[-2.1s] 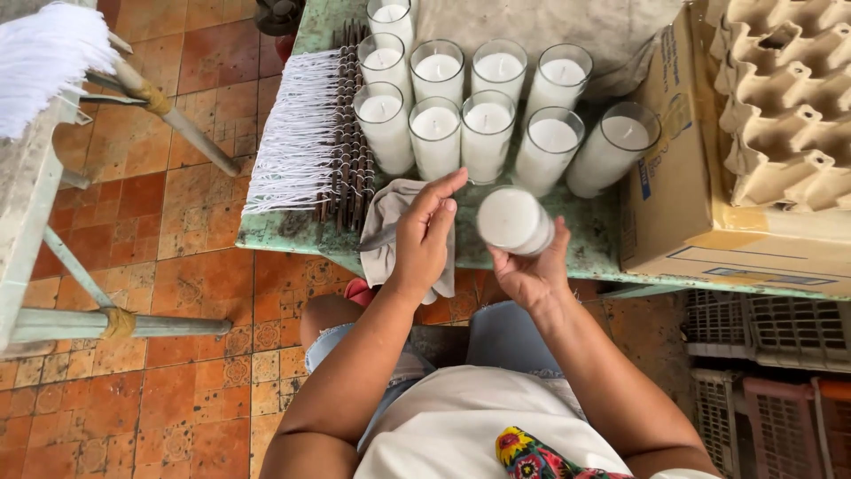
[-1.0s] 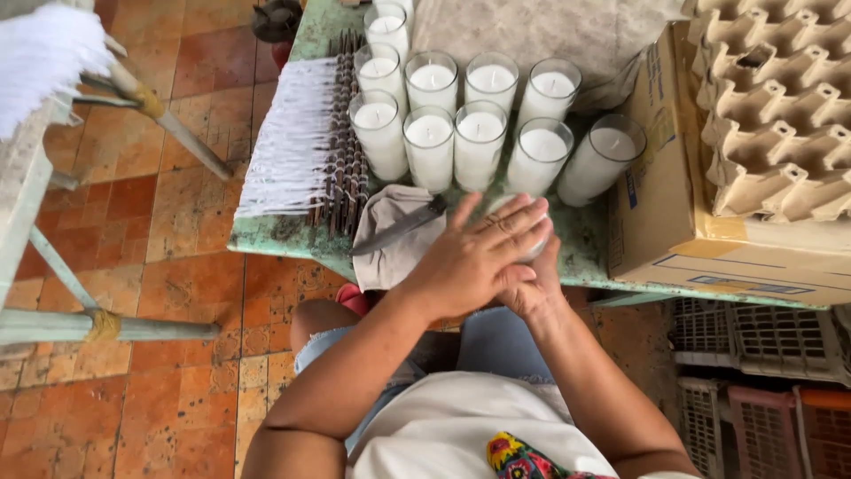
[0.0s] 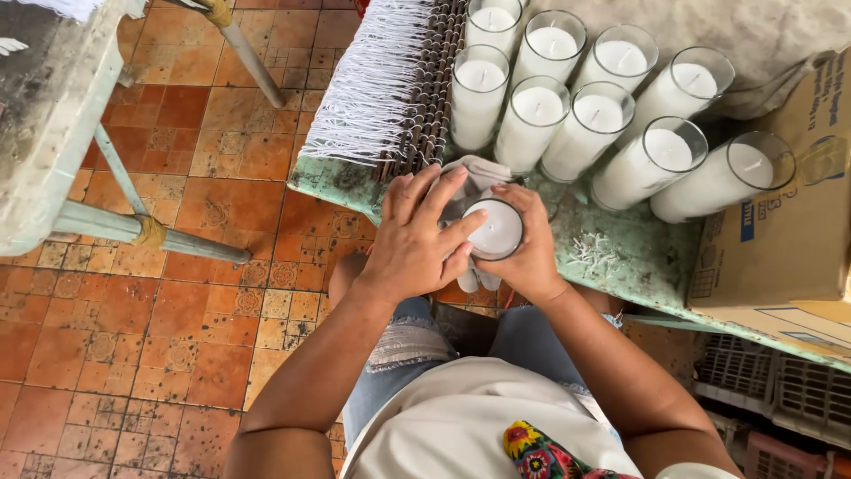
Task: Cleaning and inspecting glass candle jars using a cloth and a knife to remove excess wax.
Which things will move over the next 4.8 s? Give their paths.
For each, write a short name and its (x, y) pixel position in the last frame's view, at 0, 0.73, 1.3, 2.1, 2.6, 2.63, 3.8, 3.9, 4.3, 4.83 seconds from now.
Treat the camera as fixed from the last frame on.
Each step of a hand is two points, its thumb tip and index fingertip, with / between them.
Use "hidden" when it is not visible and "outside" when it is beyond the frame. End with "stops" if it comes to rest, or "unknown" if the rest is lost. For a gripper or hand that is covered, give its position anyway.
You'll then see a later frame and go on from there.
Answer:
white candle in glass jar: (493, 229) (491, 230) (489, 234) (502, 239) (489, 238) (485, 237) (452, 243) (453, 243) (454, 245) (460, 248)
knife with broken black handle: hidden hidden hidden (468, 202) (343, 181) (329, 188) (381, 274) (391, 267) (392, 258) (383, 259)
left hand: (470, 238)/(488, 210) (473, 252)/(466, 243) (443, 233)/(454, 227) (451, 205)/(448, 206) (354, 210)/(373, 191) (357, 211)/(377, 196) (425, 247)/(420, 250) (425, 253)/(423, 243) (425, 244)/(424, 233) (422, 247)/(427, 240)
right hand: (467, 253)/(499, 197) (462, 251)/(497, 194) (465, 255)/(497, 198) (469, 263)/(507, 212) (465, 261)/(494, 203) (463, 260)/(490, 202) (432, 262)/(450, 212) (432, 262)/(450, 212) (431, 261)/(452, 213) (434, 263)/(462, 217)

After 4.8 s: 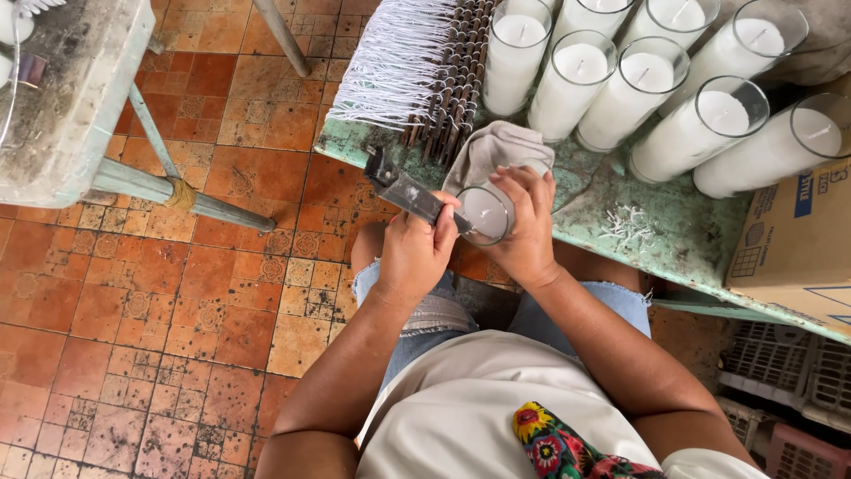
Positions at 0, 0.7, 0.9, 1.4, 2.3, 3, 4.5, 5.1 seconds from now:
white candle in glass jar: (489, 209) (501, 209) (521, 194) (561, 138) (561, 145) (561, 145) (517, 197) (515, 200)
knife with broken black handle: (418, 198) (421, 208) (425, 194) (466, 126) (623, 167) (633, 194) (448, 219) (434, 195)
left hand: (451, 206)/(456, 199) (447, 214)/(463, 213) (444, 192)/(460, 191) (492, 125)/(506, 124) (660, 187)/(665, 178) (661, 215)/(666, 206) (497, 213)/(503, 213) (484, 204)/(492, 205)
right hand: (460, 226)/(493, 177) (469, 228)/(509, 179) (485, 211)/(538, 160) (522, 150)/(588, 111) (634, 208)/(642, 200) (630, 225)/(649, 224) (497, 226)/(529, 168) (495, 224)/(527, 172)

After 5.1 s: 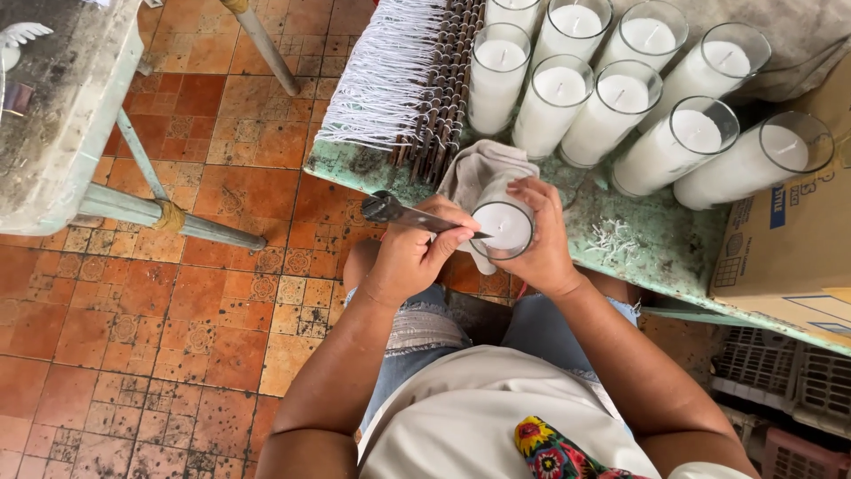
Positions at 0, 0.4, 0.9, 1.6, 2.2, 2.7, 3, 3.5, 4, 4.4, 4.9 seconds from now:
white candle in glass jar: (503, 221) (496, 221) (529, 173) (465, 218) (459, 225) (458, 228) (459, 225) (459, 227) (464, 229) stops
knife with broken black handle: (423, 220) (480, 245) (360, 212) (397, 262) (363, 252) (368, 271) (383, 263) (368, 237) (390, 239) (380, 234) (359, 245)
left hand: (471, 227)/(480, 228) (472, 239)/(475, 233) (403, 191)/(411, 174) (432, 234)/(435, 228) (412, 233)/(416, 229) (413, 237)/(422, 236) (421, 238)/(428, 237) (414, 225)/(418, 223) (423, 232)/(425, 232) (412, 234)/(413, 236) (400, 231)/(407, 233)
right hand: (484, 243)/(514, 192) (468, 250)/(498, 202) (492, 195)/(550, 144) (452, 248)/(445, 192) (444, 254)/(437, 197) (436, 258)/(434, 202) (439, 257)/(435, 199) (445, 260)/(439, 201) (446, 255)/(440, 201) (443, 258)/(438, 206) (438, 256)/(435, 205)

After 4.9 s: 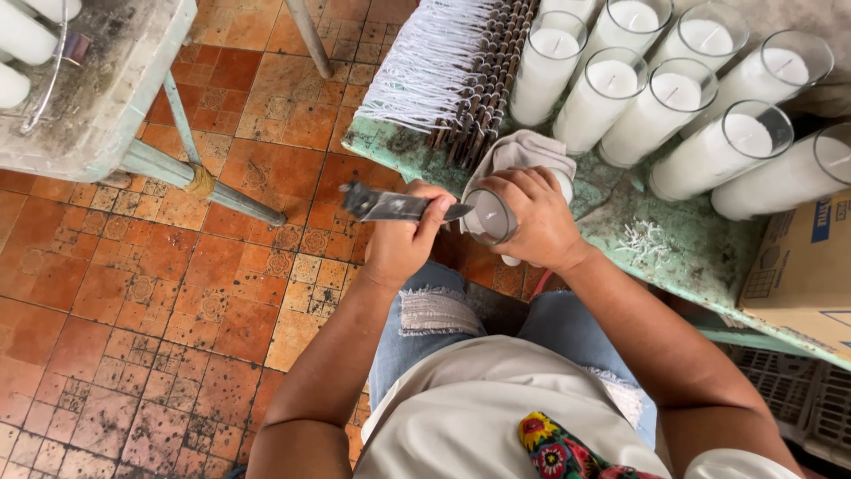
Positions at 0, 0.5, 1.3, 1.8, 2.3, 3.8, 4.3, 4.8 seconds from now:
white candle in glass jar: (504, 209) (527, 187) stops
knife with broken black handle: (404, 208) (412, 219) (424, 224) (410, 226) (424, 227) stops
left hand: (447, 198)/(451, 201) (441, 208)/(448, 206) (455, 210)/(462, 212) (440, 213)/(446, 212) (454, 215)/(459, 215) stops
right hand: (474, 232)/(479, 180) (485, 218)/(478, 189) (482, 216)/(475, 189) (483, 219)/(475, 190) (482, 218)/(478, 189) (488, 226)/(481, 191) (483, 220)/(480, 192) (483, 218)/(479, 194)

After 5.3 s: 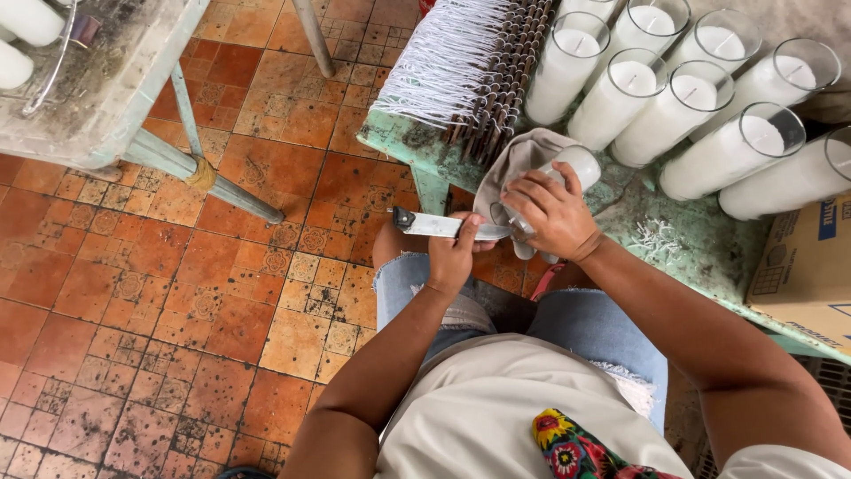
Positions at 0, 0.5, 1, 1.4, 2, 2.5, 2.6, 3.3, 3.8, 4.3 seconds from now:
white candle in glass jar: (548, 190) (550, 193) (551, 198) (576, 182) (602, 147) (599, 154) stops
knife with broken black handle: (448, 226) (453, 231) (466, 246) (429, 229) (462, 211) (488, 205) (514, 208) (543, 188) (479, 179) (447, 178)
left hand: (474, 217)/(481, 219) (475, 221)/(482, 223) (468, 233)/(480, 237) (433, 217)/(447, 217) (480, 199)/(489, 201) (512, 197)/(518, 194) (542, 203)/(548, 201) (584, 181)/(590, 180) (513, 165)/(522, 165) (483, 161)/(494, 158)
right hand: (505, 219)/(501, 193) (508, 229)/(505, 197) (509, 226)/(509, 203) (542, 191)/(596, 150) (564, 146)/(643, 114) (603, 205)/(628, 188) (595, 227)/(610, 208) (687, 237)/(684, 228) (671, 240)/(686, 246) (605, 186)/(633, 140)

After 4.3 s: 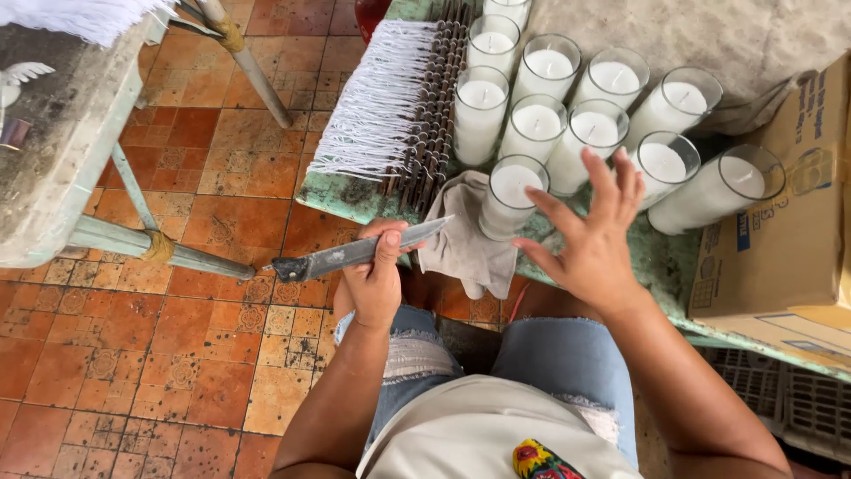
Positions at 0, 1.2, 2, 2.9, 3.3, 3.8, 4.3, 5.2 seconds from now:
white candle in glass jar: (513, 197) (513, 197) (513, 197) (513, 197) (513, 197) (513, 197) (513, 197) (500, 238)
knife with broken black handle: (359, 250) (344, 255) (334, 260) (339, 262) (336, 261) (341, 254) (338, 257) (396, 272)
left hand: (392, 229)/(404, 223) (372, 241)/(383, 232) (357, 241)/(370, 236) (363, 243)/(375, 240) (357, 243)/(369, 238) (360, 242)/(372, 237) (356, 241)/(368, 236) (449, 263)/(456, 249)
right hand: (512, 237)/(529, 192) (550, 249)/(570, 204) (516, 228)/(549, 197) (509, 218)/(515, 212) (511, 213)/(518, 209) (636, 241)/(624, 218) (566, 253)/(575, 251) (470, 262)/(512, 212)

